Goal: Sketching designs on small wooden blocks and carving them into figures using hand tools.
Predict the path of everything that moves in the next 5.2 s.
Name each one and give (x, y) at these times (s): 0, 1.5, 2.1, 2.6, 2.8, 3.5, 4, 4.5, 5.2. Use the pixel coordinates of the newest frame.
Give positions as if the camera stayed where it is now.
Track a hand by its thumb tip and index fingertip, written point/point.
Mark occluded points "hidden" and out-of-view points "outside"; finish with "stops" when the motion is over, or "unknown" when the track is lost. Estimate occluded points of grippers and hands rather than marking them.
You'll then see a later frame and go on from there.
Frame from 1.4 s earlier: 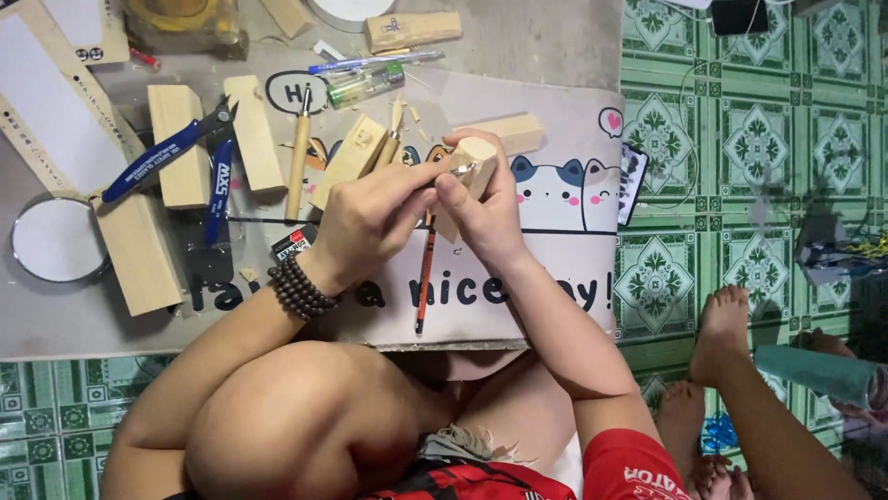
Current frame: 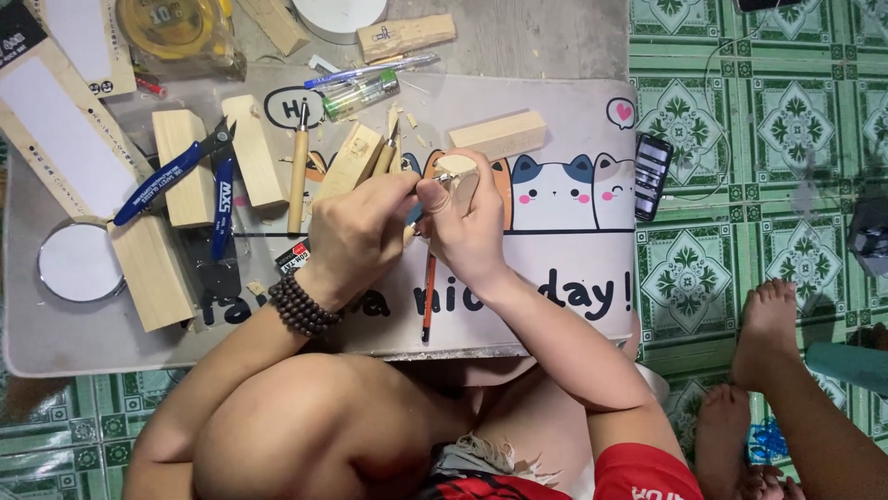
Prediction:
wooden-handled carving knife: (420, 206) (419, 215) (422, 213) (417, 172) (418, 181) (415, 225) (419, 226) (430, 199) (434, 201)
left hand: (413, 193)/(422, 181) (412, 188)/(424, 174) (416, 182)/(425, 161) (406, 182)/(420, 159) (414, 189)/(429, 164) (417, 206)/(440, 167) (411, 194)/(439, 164) (414, 212)/(443, 154) (422, 211)/(454, 171)
right hand: (426, 176)/(440, 162) (420, 173)/(442, 151) (430, 165)/(439, 153) (438, 170)/(443, 145) (432, 176)/(439, 155) (422, 186)/(437, 169) (422, 181)/(434, 187) (409, 211)/(439, 166) (415, 204)/(434, 180)

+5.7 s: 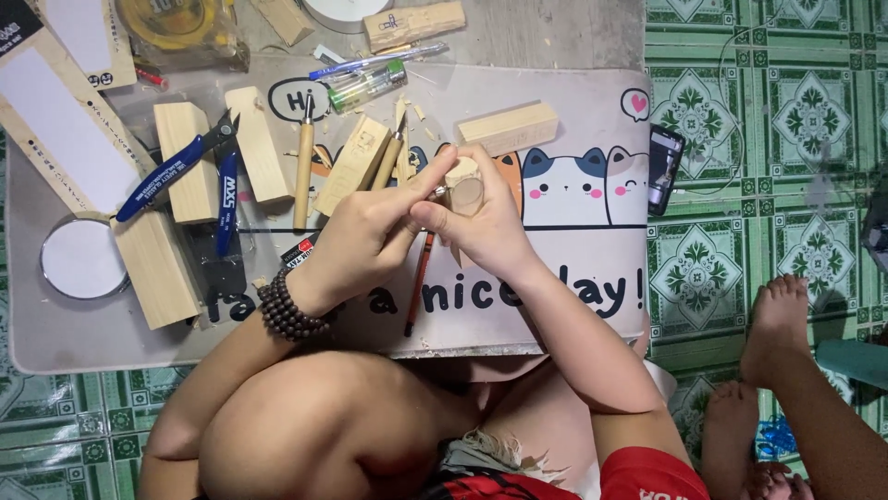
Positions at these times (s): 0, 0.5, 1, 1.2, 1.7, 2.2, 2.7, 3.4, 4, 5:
wooden-handled carving knife: (433, 194) (429, 199) (436, 194) (436, 198) (430, 197) (431, 194) (420, 182) (397, 166) (423, 185) (430, 191)
left hand: (423, 213)/(447, 153) (414, 206)/(449, 157) (425, 207)/(454, 150) (423, 214)/(450, 153) (419, 207)/(451, 157) (413, 207)/(447, 154) (415, 189)/(446, 152) (402, 178)/(421, 176) (415, 197)/(441, 153) (418, 200)/(437, 159)
right hand: (408, 205)/(431, 165) (413, 199)/(432, 172) (415, 202)/(432, 169) (414, 209)/(435, 170) (417, 197)/(432, 174) (410, 203)/(434, 176) (408, 193)/(425, 182) (423, 189)/(447, 148) (444, 186)/(451, 149) (439, 177)/(448, 162)

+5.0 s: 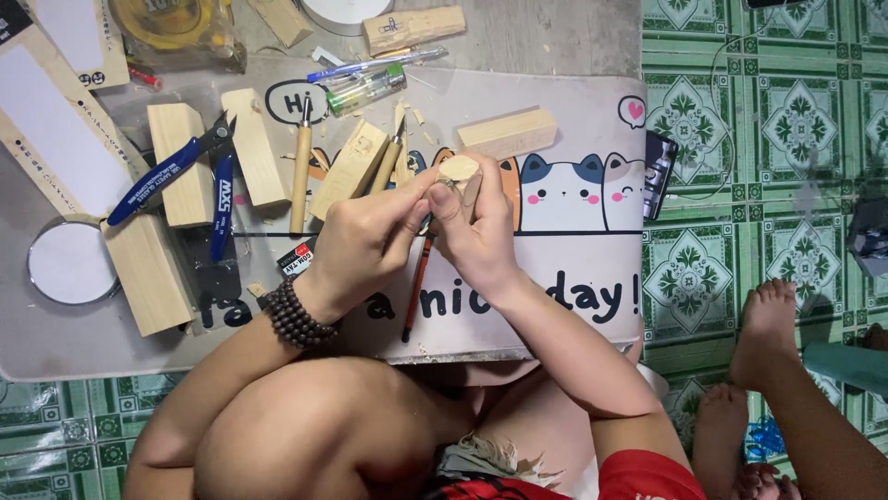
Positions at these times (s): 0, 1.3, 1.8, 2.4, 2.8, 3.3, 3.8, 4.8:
left hand: (417, 206)/(435, 165) (419, 212)/(444, 159) (424, 219)/(449, 161) (425, 210)/(448, 161) (429, 221)/(451, 162) (424, 218)/(441, 156) (424, 206)/(448, 159) (424, 210)/(444, 160)
right hand: (438, 184)/(446, 168) (438, 200)/(446, 157) (441, 208)/(454, 157) (437, 198)/(452, 156) (443, 209)/(458, 159) (438, 196)/(456, 157) stops

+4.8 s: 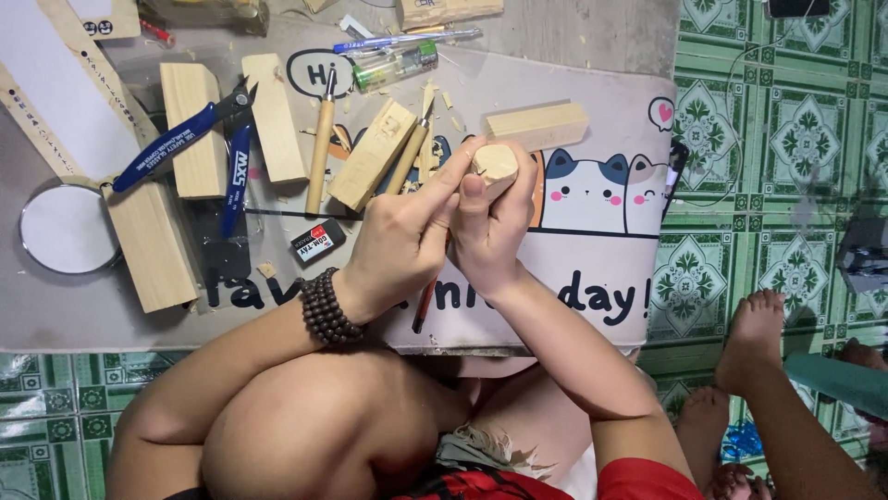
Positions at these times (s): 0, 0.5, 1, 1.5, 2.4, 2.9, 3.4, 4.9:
left hand: (446, 199)/(474, 147) (447, 194)/(474, 146) (448, 197)/(475, 148) (449, 187)/(482, 140) (456, 209)/(490, 157) (454, 208)/(492, 156) (444, 188)/(475, 132) (440, 189)/(454, 126)
right hand: (469, 179)/(487, 142) (478, 175)/(492, 139) (463, 179)/(479, 147) (468, 169)/(486, 150) (467, 187)/(483, 156) (470, 185)/(488, 154) (458, 185)/(483, 160) (460, 197)/(486, 157)

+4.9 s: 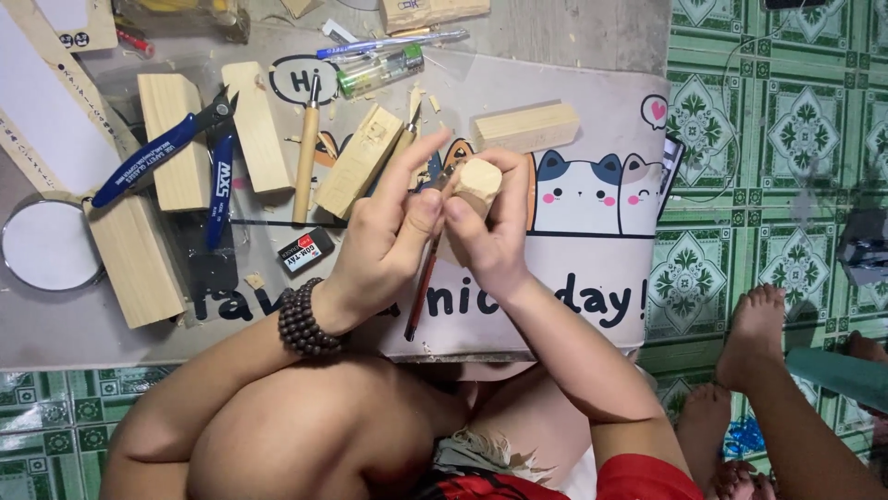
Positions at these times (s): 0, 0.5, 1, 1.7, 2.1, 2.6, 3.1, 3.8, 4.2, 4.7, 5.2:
wooden-handled carving knife: (438, 185) (445, 199) (446, 197) (444, 205) (444, 207) (452, 188) (442, 190) (434, 191) (441, 196) (438, 191) (431, 213)
left hand: (428, 196)/(441, 131) (444, 219)/(464, 152) (444, 209)/(461, 149) (441, 219)/(470, 154) (435, 214)/(471, 158) (437, 219)/(469, 160) (444, 204)/(459, 197) (438, 203)/(451, 144) (432, 207)/(456, 149) (438, 202)/(437, 205) (437, 201)/(422, 213)
right hand: (449, 203)/(474, 161) (456, 201)/(470, 151) (454, 191)/(472, 145) (454, 200)/(468, 165) (457, 195)/(474, 157) (451, 195)/(473, 172) (458, 200)/(470, 158) (460, 206)/(455, 144) (457, 211)/(454, 153) (450, 183)/(456, 155) (447, 178)/(459, 174)

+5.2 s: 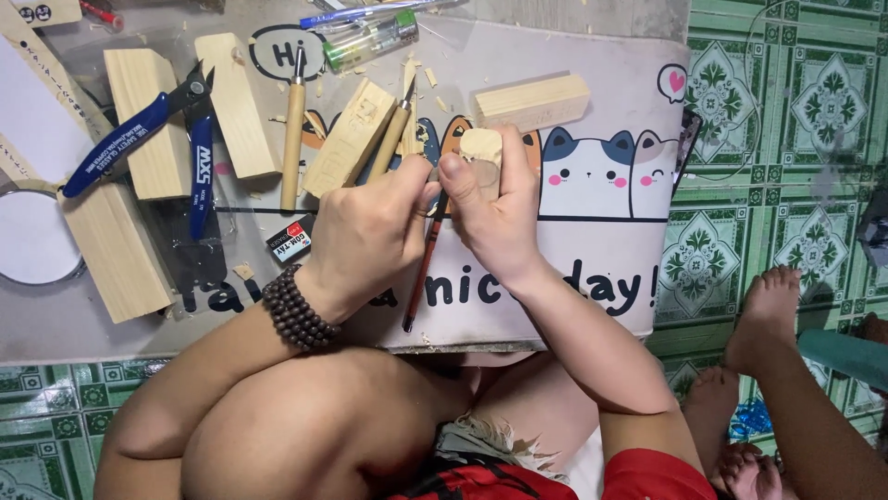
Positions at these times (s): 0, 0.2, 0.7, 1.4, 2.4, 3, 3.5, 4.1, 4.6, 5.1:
wooden block with rounded carved end: (480, 160) (478, 159) (476, 156) (482, 165) (480, 160) (462, 156) (464, 157) (470, 157) (465, 155) (462, 150)
wooden-handled carving knife: (430, 197) (433, 200) (430, 174) (381, 130) (387, 127) (434, 163) (434, 171) (435, 179) (427, 177) (428, 180)
left hand: (436, 185)/(421, 198) (438, 181)/(422, 196) (435, 172)/(423, 184) (385, 141)/(395, 76) (390, 142)/(390, 72) (428, 179)/(429, 176) (435, 178)/(422, 189) (438, 182)/(421, 194) (431, 175)/(418, 185) (430, 170)/(413, 181)
right hand: (446, 160)/(459, 155) (445, 156)/(457, 159) (441, 143)/(449, 155) (451, 162)/(466, 123) (478, 137)/(479, 100) (452, 172)/(454, 108) (441, 171)/(454, 105) (436, 172)/(451, 126) (436, 151)/(446, 155) (438, 142)/(443, 160)

